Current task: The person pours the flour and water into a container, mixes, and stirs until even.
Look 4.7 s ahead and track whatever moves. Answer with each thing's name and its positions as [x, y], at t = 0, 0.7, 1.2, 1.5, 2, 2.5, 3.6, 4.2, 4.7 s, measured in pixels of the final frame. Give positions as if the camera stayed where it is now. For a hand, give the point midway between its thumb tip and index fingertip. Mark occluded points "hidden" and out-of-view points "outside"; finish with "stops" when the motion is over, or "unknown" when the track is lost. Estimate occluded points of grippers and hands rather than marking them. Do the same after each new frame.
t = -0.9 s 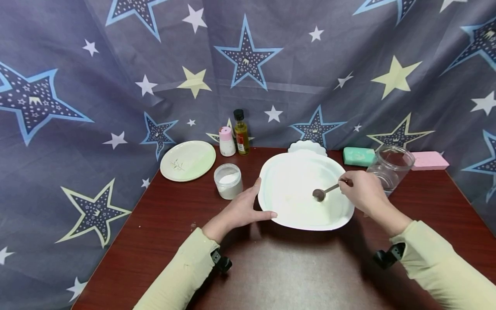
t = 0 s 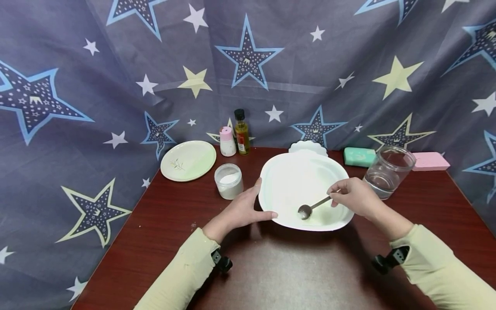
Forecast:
brown wooden spoon: [317, 204] [300, 198] [307, 188] [316, 184] [330, 188] [332, 200] [302, 190] [319, 181] [329, 184]
right hand: [324, 195] [309, 189] [316, 182] [323, 178] [335, 181] [338, 190] [310, 185] [323, 176] [334, 178]

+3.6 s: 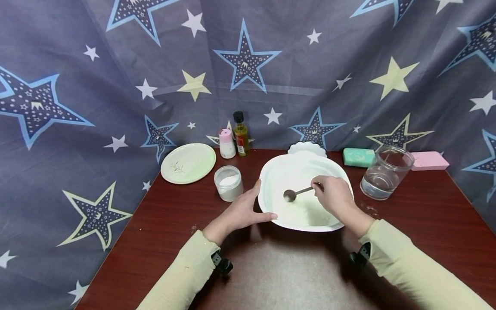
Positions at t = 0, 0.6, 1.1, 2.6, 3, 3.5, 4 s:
brown wooden spoon: [301, 191] [317, 182] [328, 185] [299, 201] [302, 190] [322, 186] [331, 187]
right hand: [309, 186] [322, 177] [333, 179] [306, 193] [312, 186] [328, 180] [338, 184]

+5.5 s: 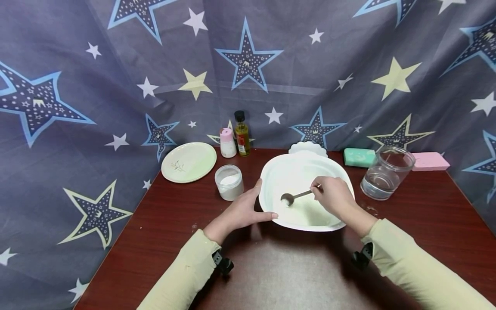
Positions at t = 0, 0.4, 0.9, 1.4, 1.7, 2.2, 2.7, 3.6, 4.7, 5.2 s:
brown wooden spoon: [299, 195] [309, 188] [327, 189] [329, 205] [316, 207] [300, 200] [307, 188] [335, 197] [305, 206] [298, 195]
right hand: [308, 189] [318, 184] [331, 181] [334, 192] [323, 195] [308, 191] [315, 182] [338, 188] [312, 197] [306, 190]

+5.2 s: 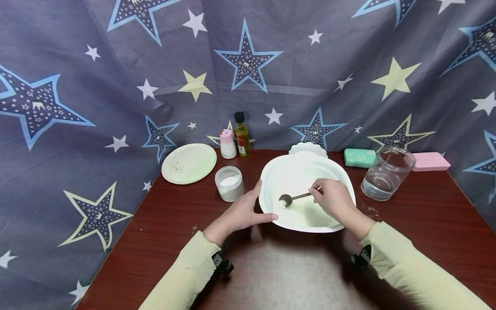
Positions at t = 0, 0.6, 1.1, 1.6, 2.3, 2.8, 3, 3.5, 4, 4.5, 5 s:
brown wooden spoon: [298, 196] [315, 188] [328, 195] [328, 206] [303, 209] [294, 201] [294, 195] [306, 185] [326, 187] [330, 202] [309, 211]
right hand: [306, 191] [322, 183] [334, 187] [333, 195] [310, 200] [301, 196] [301, 192] [312, 184] [330, 183] [334, 194] [315, 201]

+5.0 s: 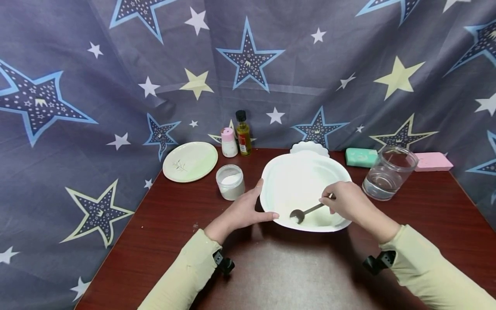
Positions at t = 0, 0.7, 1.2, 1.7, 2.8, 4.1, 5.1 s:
brown wooden spoon: [310, 210] [301, 193] [319, 186] [335, 192] [305, 207] [323, 190] [323, 210]
right hand: [316, 200] [309, 189] [324, 184] [340, 187] [311, 199] [329, 185] [328, 200]

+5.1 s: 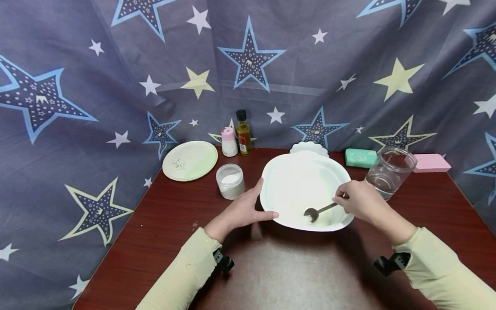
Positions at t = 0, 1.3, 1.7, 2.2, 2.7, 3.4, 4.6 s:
brown wooden spoon: [323, 209] [316, 193] [331, 194] [337, 201] [317, 208] [303, 194] [335, 200]
right hand: [329, 200] [324, 188] [336, 188] [341, 193] [323, 199] [310, 190] [339, 192]

